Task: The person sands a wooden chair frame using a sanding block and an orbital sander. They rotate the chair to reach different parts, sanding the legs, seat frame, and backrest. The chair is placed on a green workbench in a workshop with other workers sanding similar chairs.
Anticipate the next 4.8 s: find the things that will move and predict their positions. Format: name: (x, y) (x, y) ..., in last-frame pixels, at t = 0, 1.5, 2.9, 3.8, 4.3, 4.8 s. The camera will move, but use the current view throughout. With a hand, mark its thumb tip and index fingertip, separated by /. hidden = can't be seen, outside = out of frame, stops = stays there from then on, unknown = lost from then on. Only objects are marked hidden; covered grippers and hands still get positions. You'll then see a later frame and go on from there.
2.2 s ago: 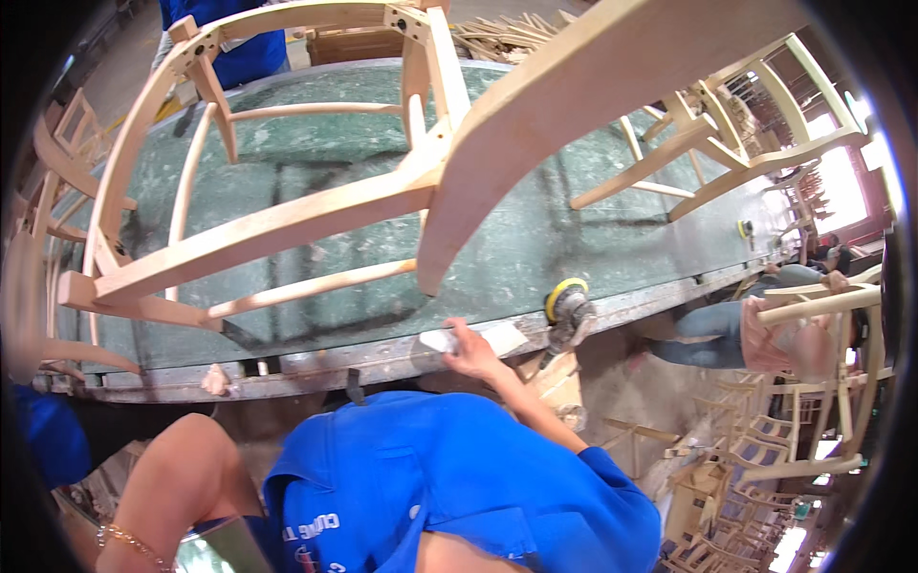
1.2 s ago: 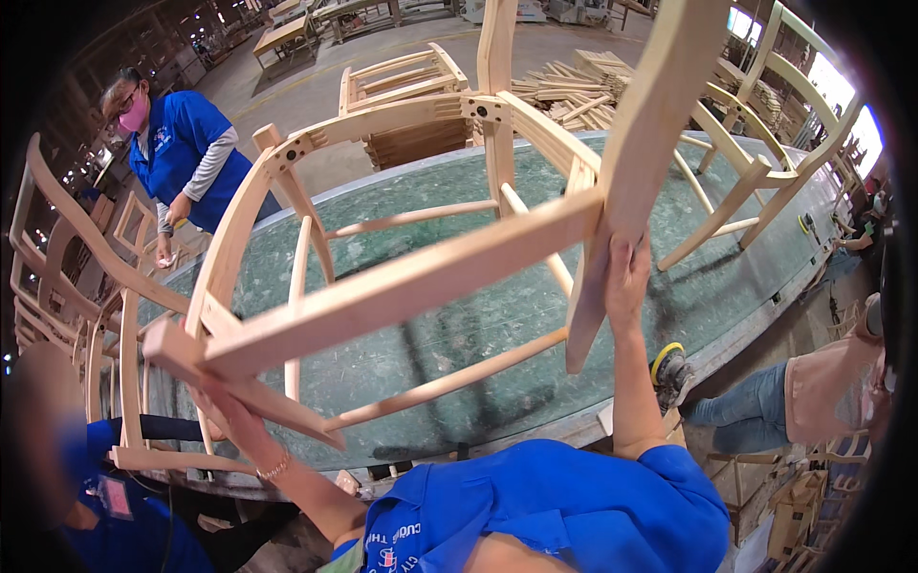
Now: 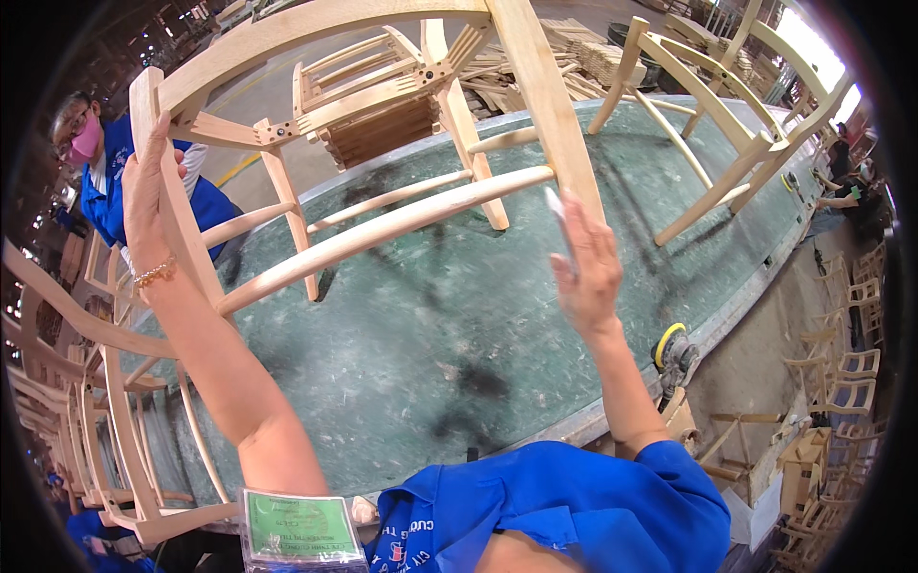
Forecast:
wooden chair frame: (366, 129) (360, 124) (392, 135) (326, 360) (314, 366) (374, 229)
folded white sandpaper disc: (559, 218) hidden hidden (472, 383) stops
small plastic bag of wood filler: (363, 510) (363, 510) (363, 510) (363, 510) (341, 518) (398, 358)
left hand: (168, 112)/(176, 143) (181, 89)/(187, 118) (193, 110)/(194, 132) (310, 384)/(283, 362) (358, 403)/(335, 381) (158, 133)/(151, 153)
right hand: (552, 240)/(566, 195) (416, 203)/(403, 159) (431, 367)/(426, 337) (502, 431)/(506, 429) (356, 530)/(341, 530) (411, 371)/(391, 336)

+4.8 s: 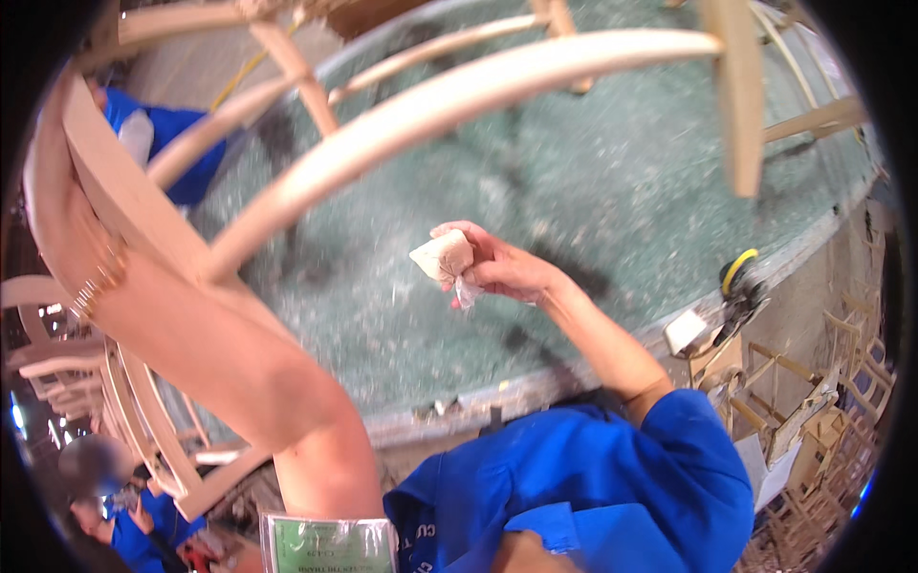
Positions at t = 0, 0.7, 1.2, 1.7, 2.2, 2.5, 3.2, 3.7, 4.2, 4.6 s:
wooden chair frame: (402, 93) outside outside outside outside outside outside outside outside outside
small plastic bag of wood filler: (446, 261) outside outside hidden hidden hidden outside outside outside (459, 221)
right hand: (462, 275)/(435, 228) outside unknown

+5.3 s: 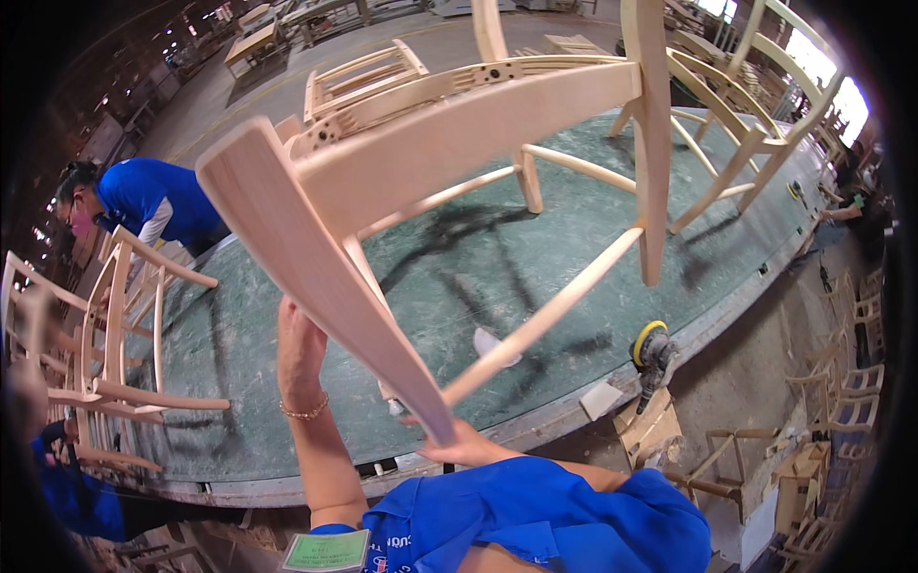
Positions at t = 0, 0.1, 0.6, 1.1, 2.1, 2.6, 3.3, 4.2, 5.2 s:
wooden chair frame: (459, 165) (480, 192) (575, 206) (428, 221) (364, 116) (422, 159) (434, 119) (441, 130) (427, 101)
left hand: (305, 295)/(313, 267) (316, 283)/(309, 270) (359, 279)/(346, 256) (236, 378)/(228, 361) (380, 365)/(364, 362) (465, 342)/(453, 325) (328, 212)/(312, 205) (323, 109)/(312, 130) (332, 95)/(330, 111)
right hand: (420, 453)/(407, 420) (467, 461)/(462, 432) (618, 445)/(619, 457) (570, 388)/(573, 368) (592, 205)/(630, 175) (553, 311)/(585, 264) (662, 260)/(648, 247) (539, 287)/(556, 248) (416, 181)/(392, 159)

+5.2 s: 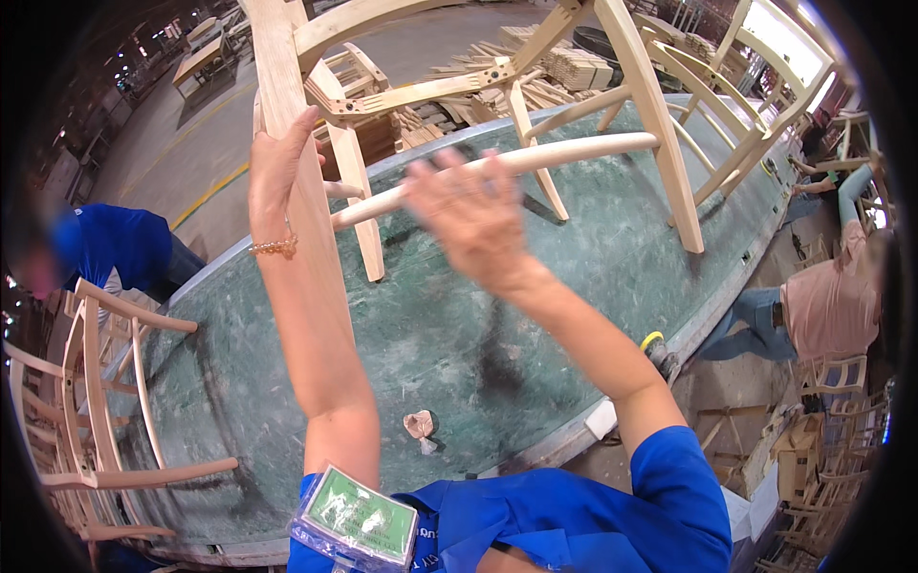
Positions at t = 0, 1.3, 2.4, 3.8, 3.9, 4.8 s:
wooden chair frame: (438, 107) (442, 117) (451, 82) (451, 143) (468, 141) (595, 227)
folded white sandpaper disc: hidden hidden (570, 141) (437, 461) hidden hidden
left hand: (318, 103)/(311, 124) (314, 95)/(310, 115) (315, 114)/(306, 130) (365, 291)/(342, 273) (373, 312)/(351, 287) (395, 287)/(378, 258)
right hand: (438, 211)/(408, 187) (370, 203)/(349, 180) (562, 172)/(575, 137) (378, 410)/(397, 357) (388, 414)/(406, 362) (605, 444)/(627, 413)

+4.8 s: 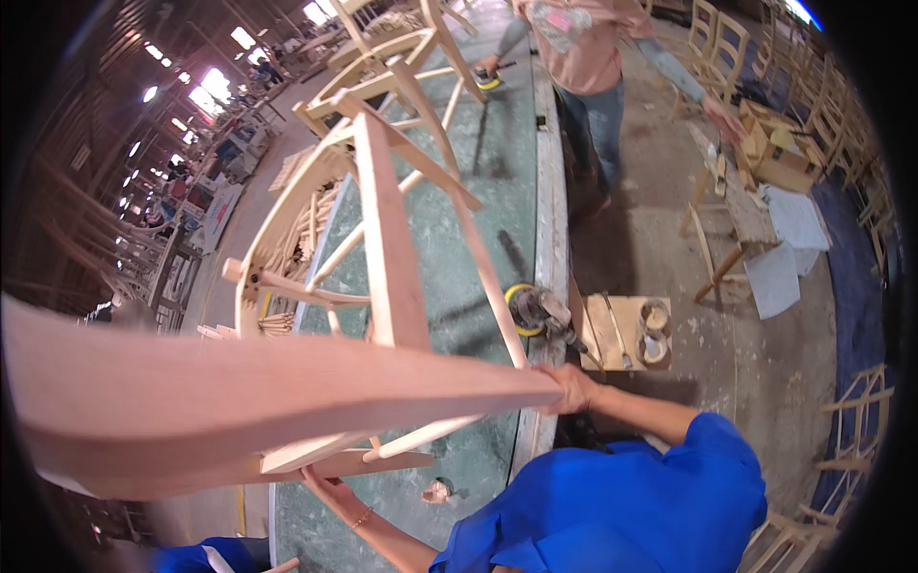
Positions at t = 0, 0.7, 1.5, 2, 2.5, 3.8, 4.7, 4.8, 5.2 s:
wooden chair frame: (344, 322) (293, 350) (265, 343) (256, 349) (253, 344) (256, 316) (267, 307) (267, 294) (246, 325)
folded white sandpaper disc: hidden hidden (338, 446) hidden hidden hidden hidden hidden (304, 246)
orbital sander with yellow pad: (534, 311) (534, 311) (326, 491) (250, 433) (247, 444) (248, 413) (305, 469) (321, 462) (326, 298)
left hand: (297, 462)/(293, 451) (205, 464)/(207, 440) (178, 422)/(194, 393) (190, 432)/(211, 398) (187, 434)/(209, 399) (190, 428)/(207, 393) (176, 406)/(191, 380) (178, 396)/(194, 373) (191, 360)/(203, 355)
right hand: (535, 411)/(527, 374) (539, 309)/(538, 266) (362, 498)/(303, 463) (253, 435)/(232, 380) (251, 442)/(227, 386) (250, 418)/(232, 346) (333, 477)/(281, 421) (348, 466)/(295, 415) (358, 299)/(274, 307)

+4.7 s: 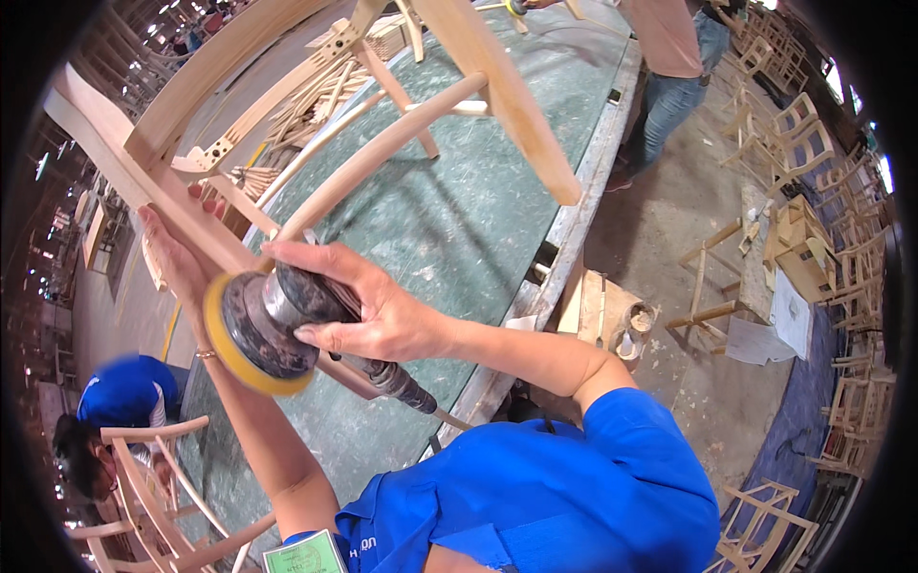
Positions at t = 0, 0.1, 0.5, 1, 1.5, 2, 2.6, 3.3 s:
wooden chair frame: (301, 122) (306, 110) (266, 134) (271, 195) (292, 193) (284, 196) (292, 184) (292, 201)
folded white sandpaper disc: hidden hidden (425, 50) (401, 13) (459, 12) (476, 90) (508, 70) (422, 12)
orbital sander with yellow pad: (280, 318) (300, 317) (408, 119) (418, 1) (469, 15) (490, 95) (516, 77) (433, 21)
left hand: (144, 206)/(172, 182) (151, 195)/(179, 175) (184, 155)/(198, 157) (158, 168)/(170, 134) (189, 119)/(192, 109) (191, 127)/(196, 122) (194, 128)/(196, 124) (195, 140)/(198, 130)
right hand: (310, 338)/(275, 248) (328, 330)/(293, 247) (437, 139)/(348, 98) (437, 35)/(388, 41) (493, 35)/(422, 42) (505, 109)/(452, 120) (538, 100)/(471, 102) (452, 40)/(407, 41)

